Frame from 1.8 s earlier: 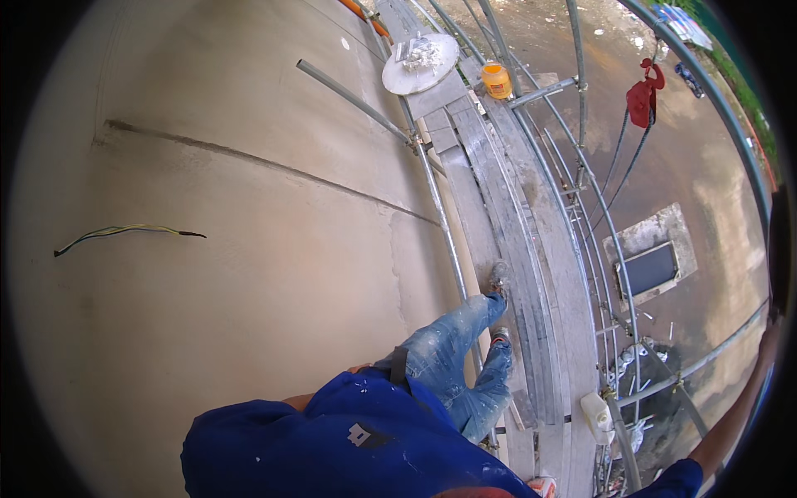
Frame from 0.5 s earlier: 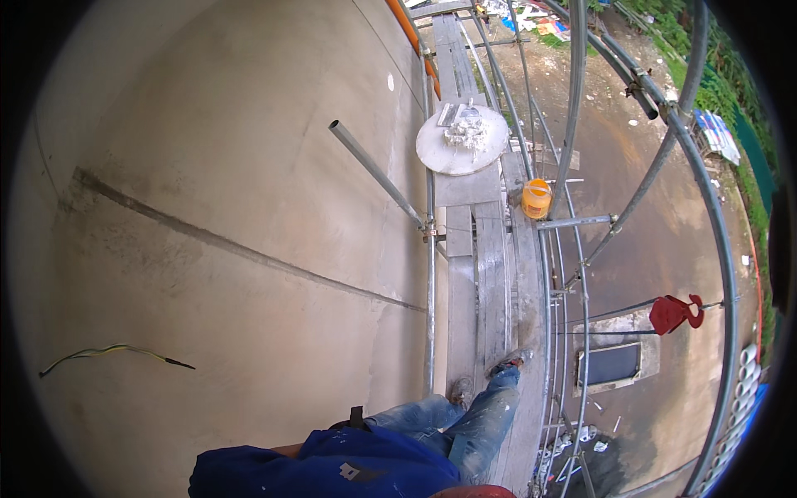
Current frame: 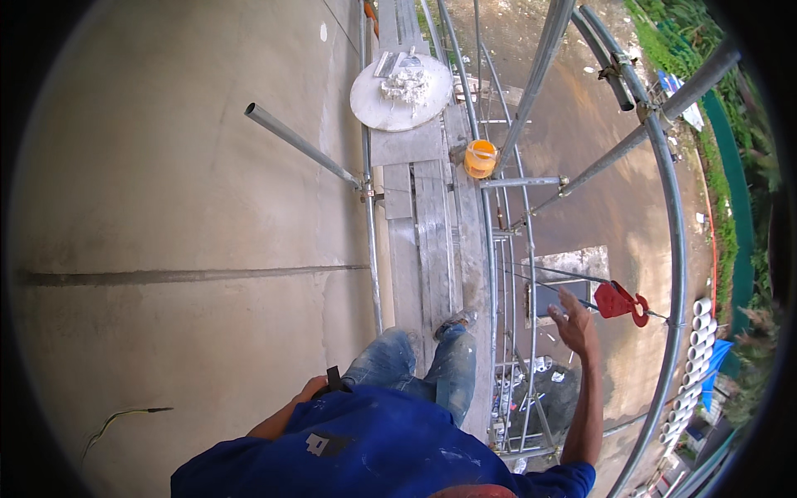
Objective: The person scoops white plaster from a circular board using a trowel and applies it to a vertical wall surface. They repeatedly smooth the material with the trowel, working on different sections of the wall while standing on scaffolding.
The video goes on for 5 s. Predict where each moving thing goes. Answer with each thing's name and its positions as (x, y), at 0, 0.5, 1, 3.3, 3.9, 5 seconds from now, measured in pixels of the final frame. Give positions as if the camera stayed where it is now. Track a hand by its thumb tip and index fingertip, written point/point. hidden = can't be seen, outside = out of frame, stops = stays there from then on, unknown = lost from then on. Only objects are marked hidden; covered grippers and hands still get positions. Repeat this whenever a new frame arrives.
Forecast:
rectangular steel trowel with wooden grip: (387, 63) (387, 63) (387, 63) (387, 57) (432, 91) (441, 85)
wide putty knife: (410, 62) (410, 62) (410, 62) (410, 62) (410, 62) (377, 99)
right hand: (557, 309)/(569, 293) outside outside (486, 57)/(489, 47) (442, 97)/(446, 94) (444, 91)/(449, 91)

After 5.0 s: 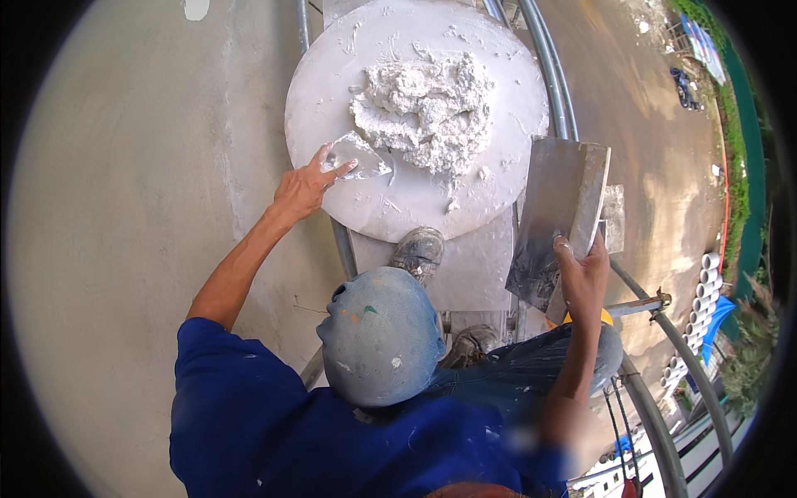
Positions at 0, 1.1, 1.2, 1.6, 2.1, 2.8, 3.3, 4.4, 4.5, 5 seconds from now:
rectangular steel trowel with wooden grip: (559, 222) (555, 226) (570, 240) (489, 179) (473, 127) (603, 66) (661, 284) hidden hidden hidden
wide putty knife: (352, 157) (365, 203) (360, 199) (399, 176) (369, 158) (324, 151) hidden hidden hidden hidden
left hand: (315, 182)/(352, 162) (342, 228)/(371, 203) (347, 230)/(356, 199) (392, 238)/(401, 190) (362, 184)/(365, 142) (304, 205)/(323, 191) (172, 395)/(101, 299) unknown
right hand: (561, 241)/(568, 224) (580, 207)/(563, 200) (576, 198)/(549, 194) (518, 146)/(498, 146) (532, 113)/(511, 85) (697, 107)/(651, 73) (732, 205)/(643, 144) unknown

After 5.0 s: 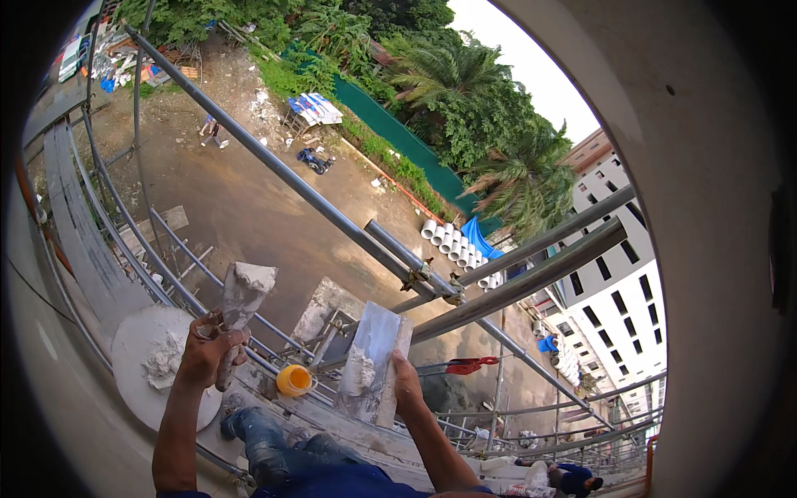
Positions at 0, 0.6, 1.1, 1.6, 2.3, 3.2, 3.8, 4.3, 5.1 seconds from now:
rectangular steel trowel with wooden grip: (374, 362) (429, 431) (420, 422) (426, 441) (472, 448) (481, 401) (494, 436) (542, 390) (516, 429)
wide putty knife: (243, 303) (361, 6) outside (463, 27) (641, 224) outside (630, 179) (440, 258) (385, 5)
left hand: (237, 340)/(242, 315) outside outside (478, 20)/outside (618, 279)/(646, 233) outside (614, 239)/(644, 187) (415, 281)/(448, 259) outside
right hand: (397, 352)/(381, 354) (443, 430)/(431, 423) (435, 424)/(423, 418) (446, 440)/(435, 435) (490, 447)/(477, 433) (501, 386)/(484, 378) (516, 430)/(503, 418) (553, 389)/(542, 384) (528, 419)/(518, 415)

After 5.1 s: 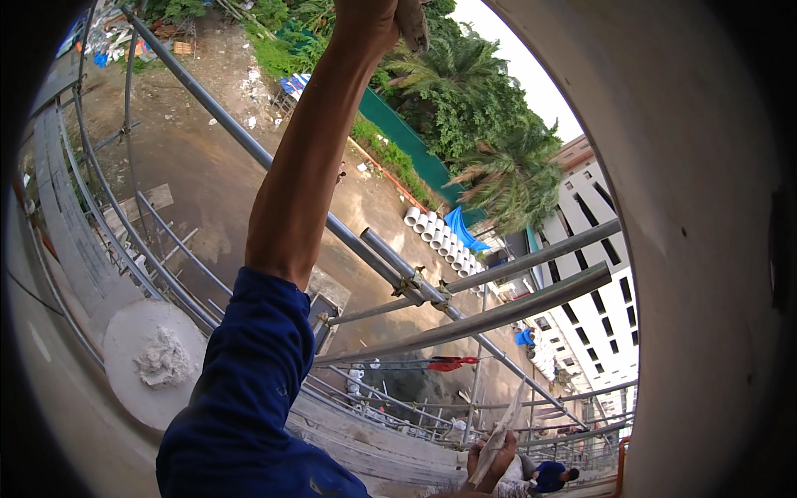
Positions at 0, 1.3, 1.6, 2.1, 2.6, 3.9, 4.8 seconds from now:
rectangular steel trowel with wooden grip: (501, 436) (450, 399) (463, 366) (406, 387) (419, 372) (346, 401) (350, 425)
wide putty knife: (411, 19) (411, 379) (372, 390) (418, 408) (372, 402) outside outside
left hand: outside (373, 390)/(415, 389) (358, 403)/(359, 395) (382, 418)/(432, 414) (346, 415)/(378, 418) outside outside
right hand: (512, 427)/(503, 423) (477, 392)/(460, 377) (493, 390)/(482, 374) (421, 385)/(400, 372) (444, 368)/(428, 356) (373, 399)/(357, 391) (377, 423)/(358, 416)

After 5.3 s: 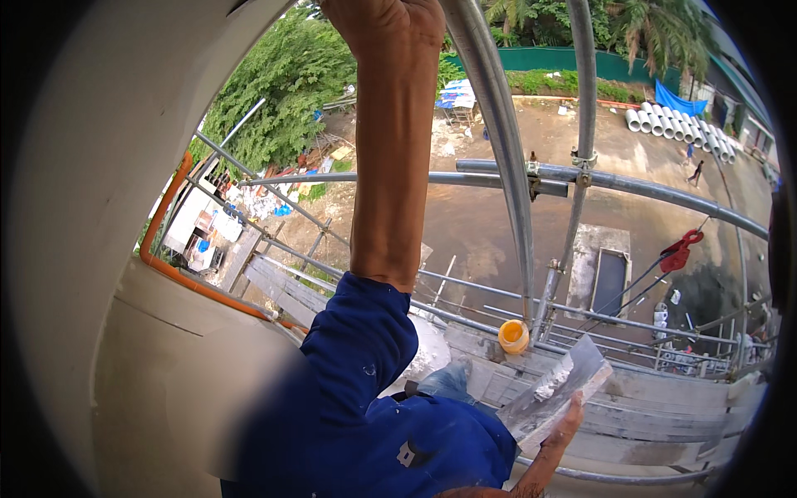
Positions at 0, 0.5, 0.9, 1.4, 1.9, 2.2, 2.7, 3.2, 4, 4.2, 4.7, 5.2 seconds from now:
rectangular steel trowel with wooden grip: (555, 392) (559, 305) (557, 318) (514, 357) (527, 367) (551, 383) (528, 308) (511, 332) (549, 355) (552, 328) (479, 274) (546, 234)
wide putty knife: (315, 178) (513, 361) (262, 162) (203, 109) (239, 46) outside (412, 259) (198, 123) (561, 161) (494, 330) (397, 281) (280, 139)
left hand: outside (475, 358)/(508, 376) (271, 177)/(271, 157) (205, 107)/(206, 95) (255, 27)/(248, 21) outside (392, 274)/(410, 262) (211, 118)/(198, 113) (516, 225)/(526, 172) (464, 331)/(486, 344) (364, 283)/(399, 299) (302, 153)/(281, 137)
right hand: (580, 393)/(571, 383) (573, 335)/(555, 322) (580, 312)/(568, 300) (535, 353)/(526, 342) (550, 368)/(540, 353) (575, 384)/(565, 367) (547, 303)/(533, 291) (534, 325)/(522, 313) (577, 357)/(566, 337) (568, 328)/(551, 312) (491, 263)/(497, 256) (554, 224)/(565, 219)

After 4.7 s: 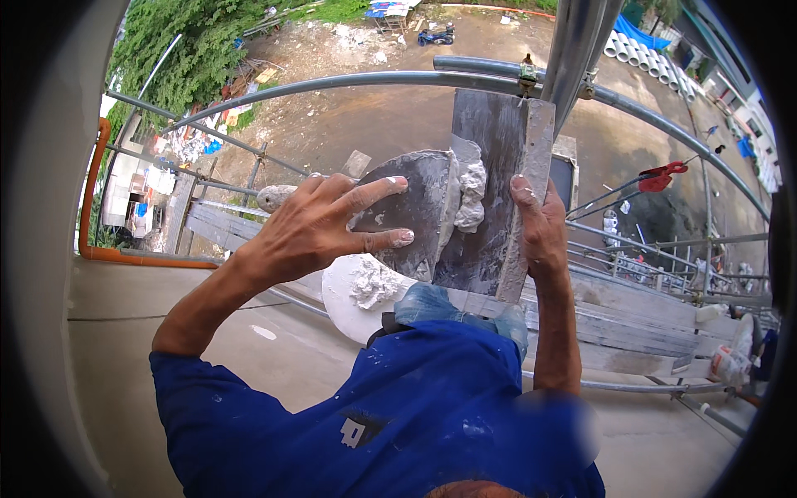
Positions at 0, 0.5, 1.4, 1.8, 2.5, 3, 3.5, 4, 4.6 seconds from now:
rectangular steel trowel with wooden grip: (498, 193) (566, 148) (572, 145) (566, 189) (538, 162) (547, 161) (539, 149) (506, 132) (423, 109)
wide putty knife: (398, 212) (203, 53) hidden hidden hidden outside outside (138, 29) (324, 150)
left hand: (350, 221)/(407, 237) (233, 65)/(204, 49) (163, 16)/(135, 10) (179, 5)/outside unknown
right hand: (519, 182)/(512, 171) (586, 140)/(584, 133) (593, 132)/(593, 125) (589, 181)/(591, 172) (569, 146)/(568, 145) (571, 146)/(572, 147) (560, 132)/(561, 131) (531, 107)/(528, 109) (455, 79)/(436, 85)

